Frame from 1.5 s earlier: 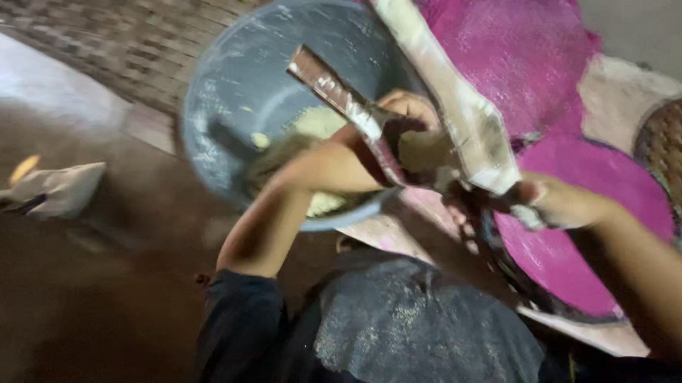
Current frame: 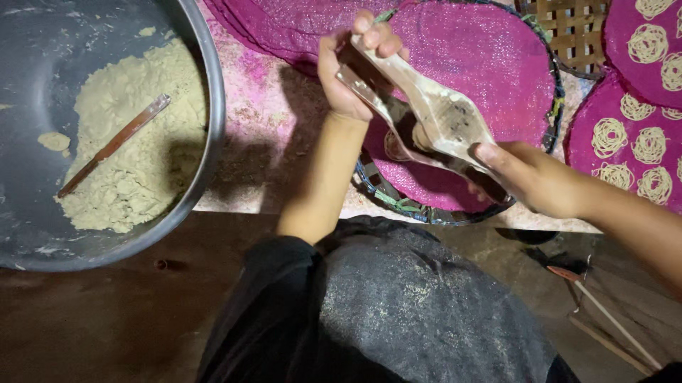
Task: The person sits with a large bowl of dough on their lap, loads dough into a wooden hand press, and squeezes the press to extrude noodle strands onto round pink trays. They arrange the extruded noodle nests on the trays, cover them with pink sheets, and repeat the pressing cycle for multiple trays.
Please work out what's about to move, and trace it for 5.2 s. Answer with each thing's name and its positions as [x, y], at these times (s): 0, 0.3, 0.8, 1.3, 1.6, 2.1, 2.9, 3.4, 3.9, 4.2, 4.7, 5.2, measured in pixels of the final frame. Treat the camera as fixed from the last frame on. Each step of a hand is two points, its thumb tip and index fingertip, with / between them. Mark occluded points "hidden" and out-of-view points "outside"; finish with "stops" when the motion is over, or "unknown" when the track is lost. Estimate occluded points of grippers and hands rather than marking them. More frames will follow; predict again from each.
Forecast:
wooden hand noodle press: [435, 122] [448, 98] [476, 82] [560, 98] [579, 106] [461, 121] [436, 113] [434, 89] [461, 100] [453, 77] [439, 56] [438, 47]
left hand: [326, 37]/[358, 34] [344, 12]/[384, 13] [380, 105]/[378, 82] [403, 153]/[418, 137] [185, 99]/[183, 57] [341, 13]/[392, 26] [320, 16]/[349, 38] [373, 48]/[400, 69] [357, 74]/[366, 55] outside/[371, 3] outside/[358, 3] outside
right hand: [482, 145]/[479, 166] [499, 129]/[490, 146] [519, 120]/[495, 138] [603, 161]/[532, 127] [629, 173]/[538, 150] [515, 136]/[488, 166] [481, 133]/[480, 166] [482, 114]/[476, 131] [509, 129]/[484, 165] [504, 96]/[488, 141] [487, 82]/[490, 112] [484, 71]/[485, 91]

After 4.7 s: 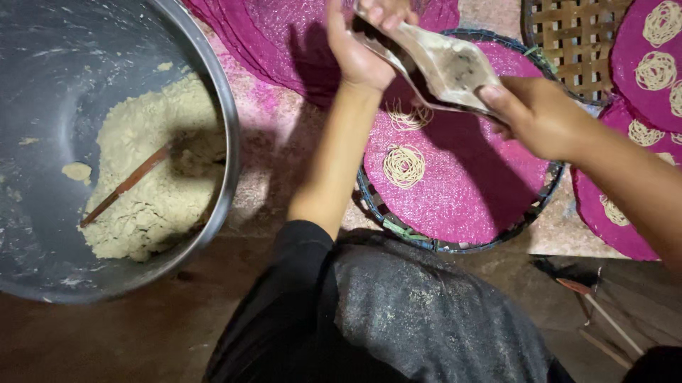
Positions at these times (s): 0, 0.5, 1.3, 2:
wooden hand noodle press: [442, 66] [442, 57] [460, 73] [442, 48]
left hand: outside/[364, 17] outside outside outside
right hand: [489, 90]/[493, 118] [487, 80]/[488, 98] [503, 93]/[489, 135] [480, 72]/[481, 84]

